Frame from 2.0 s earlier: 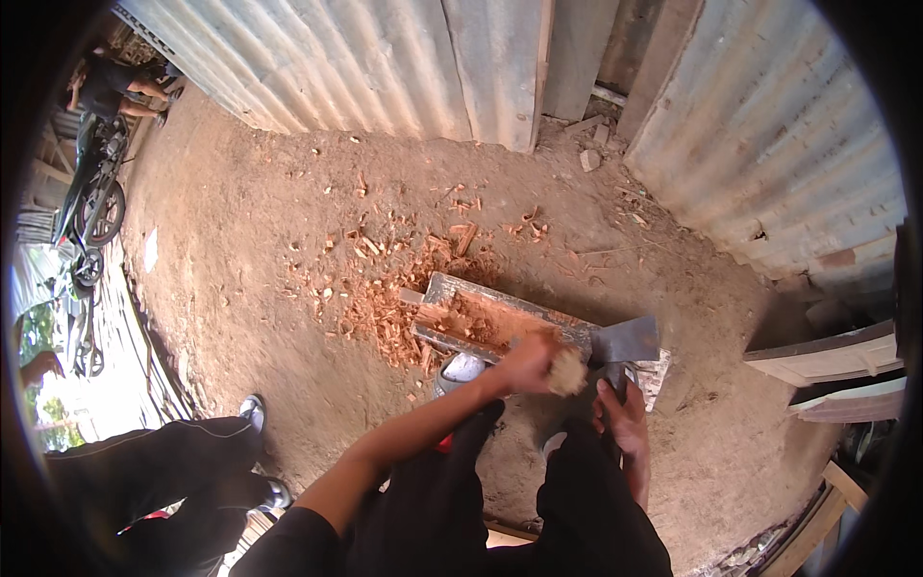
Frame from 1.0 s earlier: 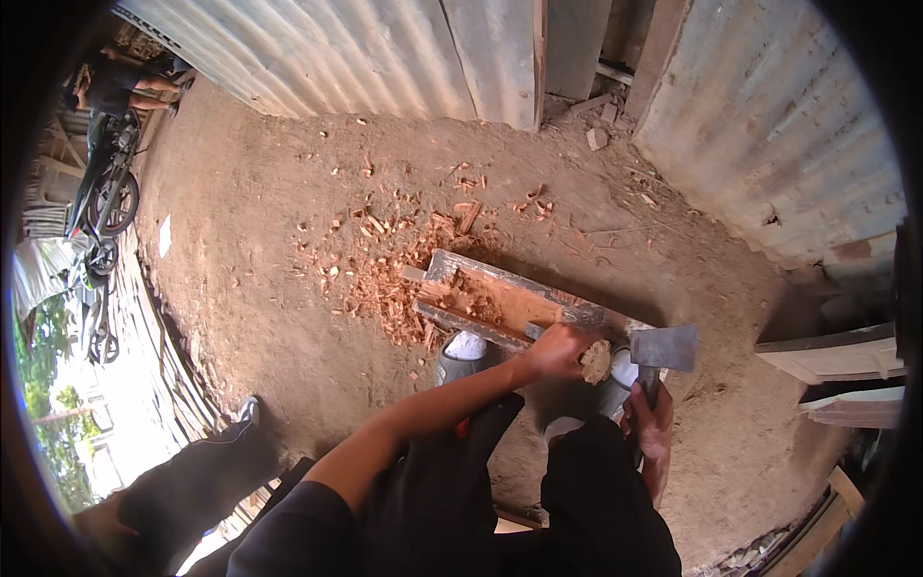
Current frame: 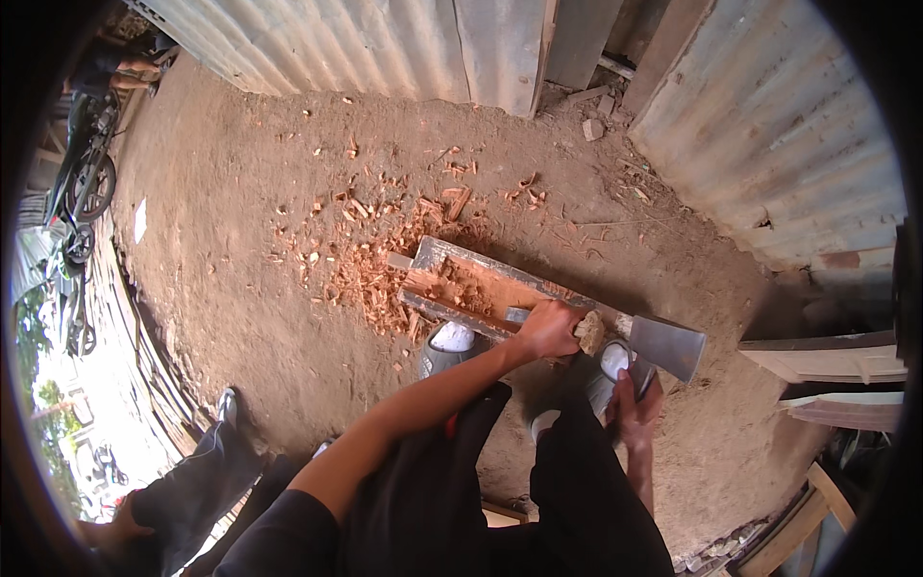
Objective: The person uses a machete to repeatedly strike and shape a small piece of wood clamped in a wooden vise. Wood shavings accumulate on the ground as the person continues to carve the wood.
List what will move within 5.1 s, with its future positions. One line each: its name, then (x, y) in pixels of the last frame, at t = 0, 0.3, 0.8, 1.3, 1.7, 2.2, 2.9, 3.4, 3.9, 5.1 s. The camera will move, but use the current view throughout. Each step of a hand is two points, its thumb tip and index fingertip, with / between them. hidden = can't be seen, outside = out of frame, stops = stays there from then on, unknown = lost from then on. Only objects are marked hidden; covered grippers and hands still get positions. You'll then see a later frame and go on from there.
chisel with frayed wooden handle: (568, 327) (564, 326) (562, 331) (564, 327) (561, 327) (559, 336) (556, 330) (556, 326) (555, 328) (548, 322)
steel hatchet with dark handle: (658, 359) (655, 351) (626, 345) (655, 353) (635, 356) (620, 360) (621, 347) (641, 354) (638, 349) (636, 358)
left hand: (578, 339)/(582, 319) (579, 341)/(579, 319) (576, 341)/(581, 318) (574, 338)/(580, 311) (573, 343)/(580, 314) (566, 346)/(580, 317) (565, 340)/(573, 310) (563, 338)/(571, 311) (559, 338)/(567, 314) (563, 336)/(573, 299)

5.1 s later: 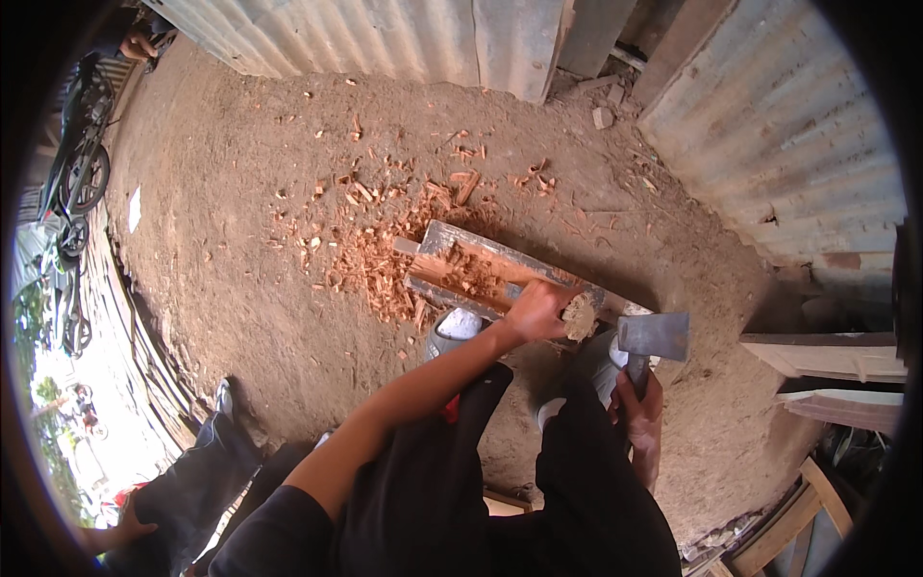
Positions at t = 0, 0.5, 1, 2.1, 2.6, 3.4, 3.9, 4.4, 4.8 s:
chisel with frayed wooden handle: (560, 310) (563, 302) (563, 302) (564, 305) (559, 300) (561, 300) (563, 300) (534, 308) (550, 304)
steel hatchet with dark handle: (648, 349) (640, 355) (664, 337) (631, 325) (665, 333) (627, 314) (663, 333) (587, 309) (698, 346)
left hand: (574, 325)/(585, 288) (567, 311)/(583, 281) (579, 308)/(581, 290) (571, 312)/(582, 287) (567, 308)/(576, 284) (564, 305)/(578, 277) (565, 306)/(579, 278) (543, 315)/(563, 298) (550, 310)/(557, 298)
right hand: (621, 373)/(622, 375) (611, 372)/(615, 373) (616, 350)/(616, 354) (611, 352)/(615, 362) (623, 349)/(622, 357) (611, 338)/(615, 350) (616, 343)/(615, 354) (586, 346)/(591, 348) (675, 372)/(669, 374)

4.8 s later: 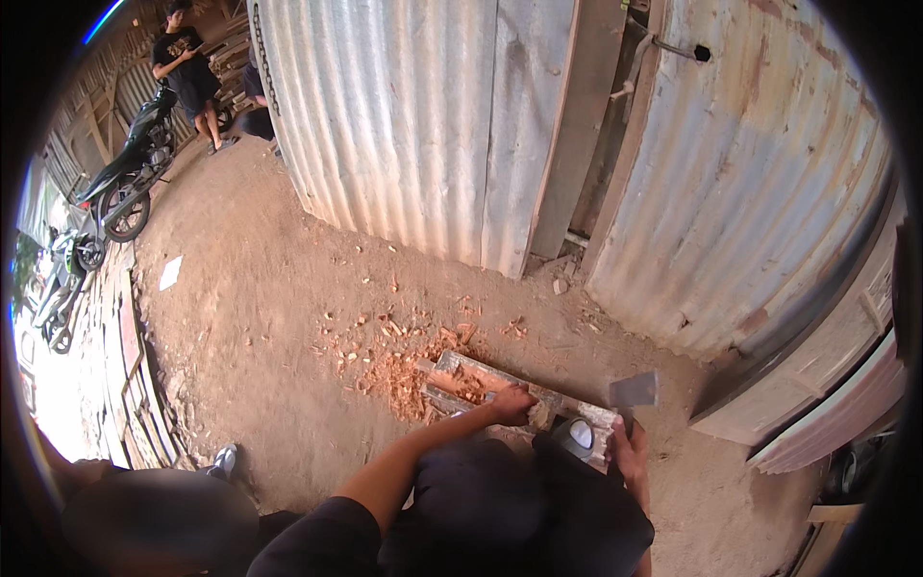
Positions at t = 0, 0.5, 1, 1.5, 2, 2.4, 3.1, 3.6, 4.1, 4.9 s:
chisel with frayed wooden handle: (528, 411) (513, 396) (532, 417) (534, 409) stops
steel hatchet with dark handle: (632, 401) (616, 408) (574, 418) (587, 429) (595, 417) (581, 414) (580, 396) (579, 410) (591, 405) (586, 410)
left hand: (528, 415)/(533, 407) (522, 414)/(526, 380) (545, 422)/(542, 412) (544, 413)/(544, 403) (545, 404)/(543, 393) (545, 404)/(541, 395) (542, 406)/(542, 394) (544, 406)/(545, 393) (538, 407)/(542, 391) (536, 408)/(544, 388)
right hand: (618, 421)/(616, 428) (593, 420)/(598, 421) (562, 426)/(570, 416) (566, 428)/(569, 421) (567, 417)/(570, 419) (562, 414)/(564, 423) (571, 398)/(572, 417) (573, 407)/(574, 426) (569, 405)/(569, 421) (574, 409)/(574, 429)

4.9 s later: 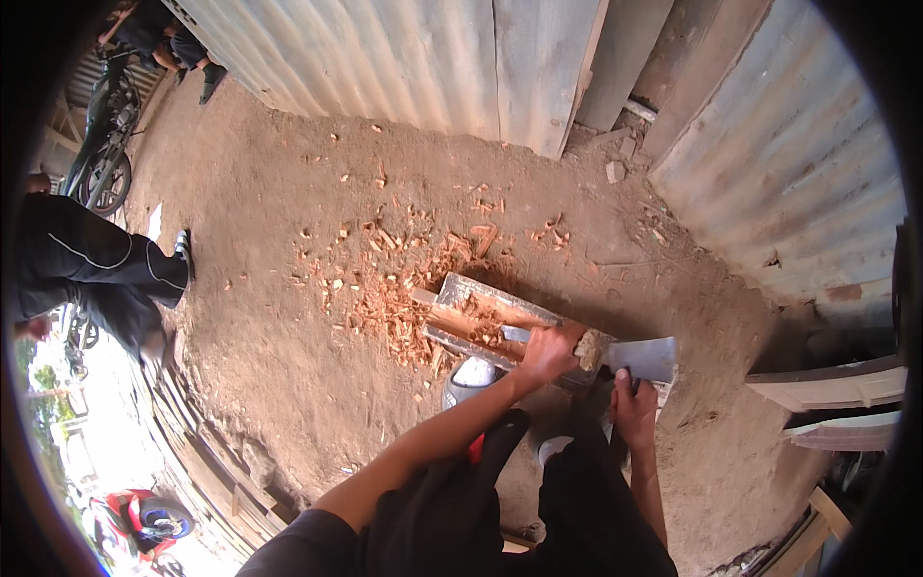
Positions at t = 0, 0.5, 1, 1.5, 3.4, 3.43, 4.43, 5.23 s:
chisel with frayed wooden handle: (568, 346) (566, 345) (566, 345) (565, 344) (563, 337) (564, 338) (566, 339) (569, 368)
steel hatchet with dark handle: (639, 371) (627, 364) (650, 366) (630, 363) (647, 350) (655, 353) (646, 363) (643, 368)
left hand: (574, 352)/(586, 324) (574, 352)/(584, 327) (575, 348)/(586, 326) (573, 347)/(582, 327) (570, 346)/(573, 330) (571, 346)/(574, 330) (569, 352)/(575, 332) (574, 383)/(585, 363)
right hand: (625, 369)/(621, 393) (617, 364)/(617, 382) (622, 361)/(615, 380) (620, 365)/(617, 387) (621, 350)/(617, 372) (626, 348)/(619, 370) (623, 351)/(610, 372) (631, 366)/(620, 387)

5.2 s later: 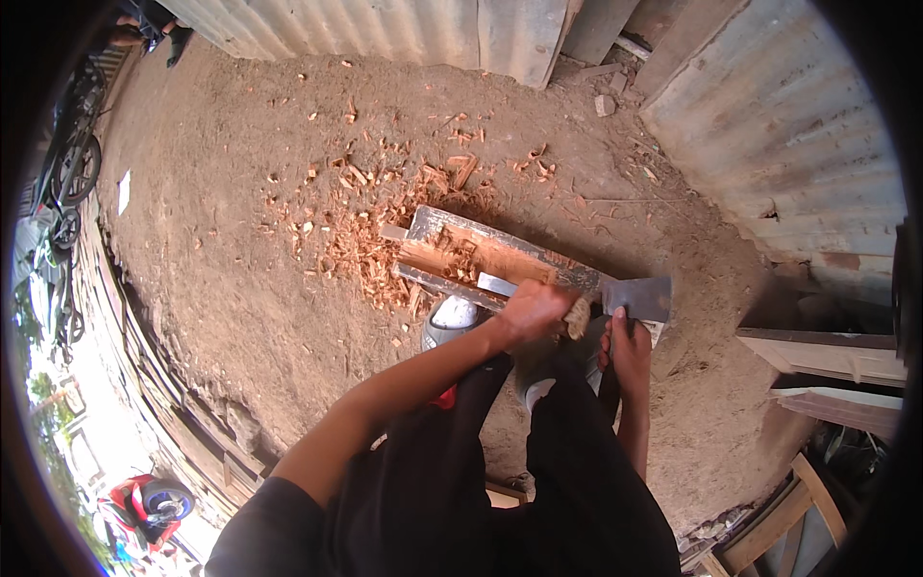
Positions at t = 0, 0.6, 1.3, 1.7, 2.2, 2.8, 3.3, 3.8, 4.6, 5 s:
chisel with frayed wooden handle: (554, 307) (575, 304) (560, 294) (559, 296) (557, 297) (552, 302) (551, 288) (541, 285) (548, 298) (543, 301)
steel hatchet with dark handle: (633, 310) (663, 327) (621, 332) (638, 329) (622, 321) (617, 335) (632, 320) (621, 322) (630, 333) (611, 326)
left hand: (559, 324)/(571, 302) (584, 316)/(589, 300) (577, 304)/(577, 289) (574, 302)/(571, 289) (581, 308)/(576, 290) (567, 309)/(567, 296) (573, 298)/(560, 280) (556, 296)/(553, 277) (564, 308)/(561, 293) (558, 309)/(561, 295)
right hand: (620, 307)/(609, 330) (644, 333)/(636, 341) (609, 338)/(609, 342) (619, 335)/(615, 340) (614, 331)/(613, 340) (604, 342)/(606, 346) (599, 336)/(606, 339) (599, 339)/(604, 338) (604, 339)/(603, 348) (600, 339)/(602, 345)

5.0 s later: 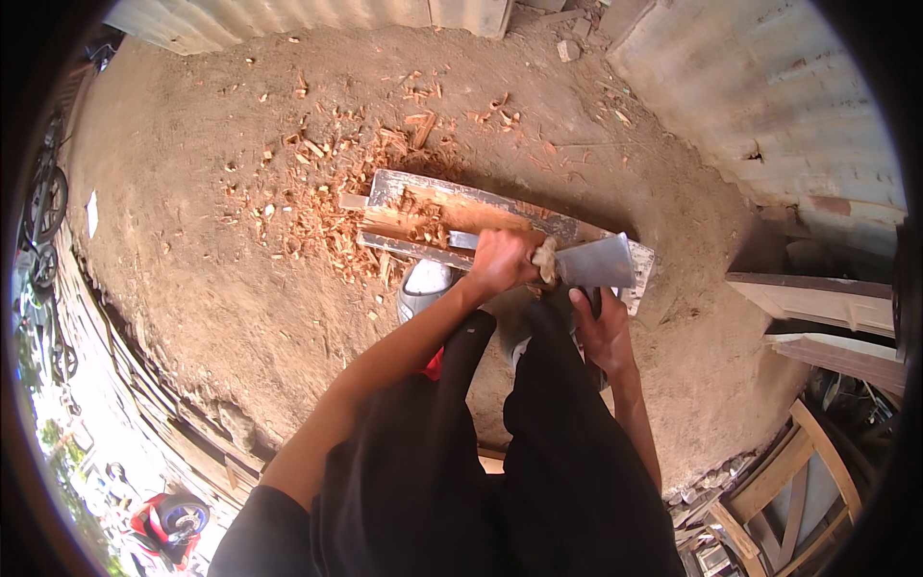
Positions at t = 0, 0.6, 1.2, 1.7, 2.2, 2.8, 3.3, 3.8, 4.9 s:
chisel with frayed wooden handle: (519, 255) (522, 254) (526, 250) (518, 244) (522, 253) (515, 253) (516, 250) (516, 260) (545, 237)
steel hatchet with dark handle: (594, 276) (596, 281) (612, 271) (616, 255) (635, 267) (602, 269) (612, 271) (625, 267) (632, 283)
left hand: (536, 263)/(538, 248) (535, 262)/(538, 246) (534, 259)/(533, 243) (527, 253)/(529, 231) (529, 264)/(533, 243) (526, 265)/(527, 245) (521, 262)/(528, 239) (524, 267)/(544, 237) (553, 248)/(558, 225)
right hand: (584, 290)/(587, 297) (586, 288)/(590, 288) (584, 276)/(586, 284) (590, 267)/(592, 283) (603, 277)/(601, 291) (587, 279)/(592, 280) (576, 279)/(581, 277) (603, 283)/(596, 294) (615, 315)/(619, 314)

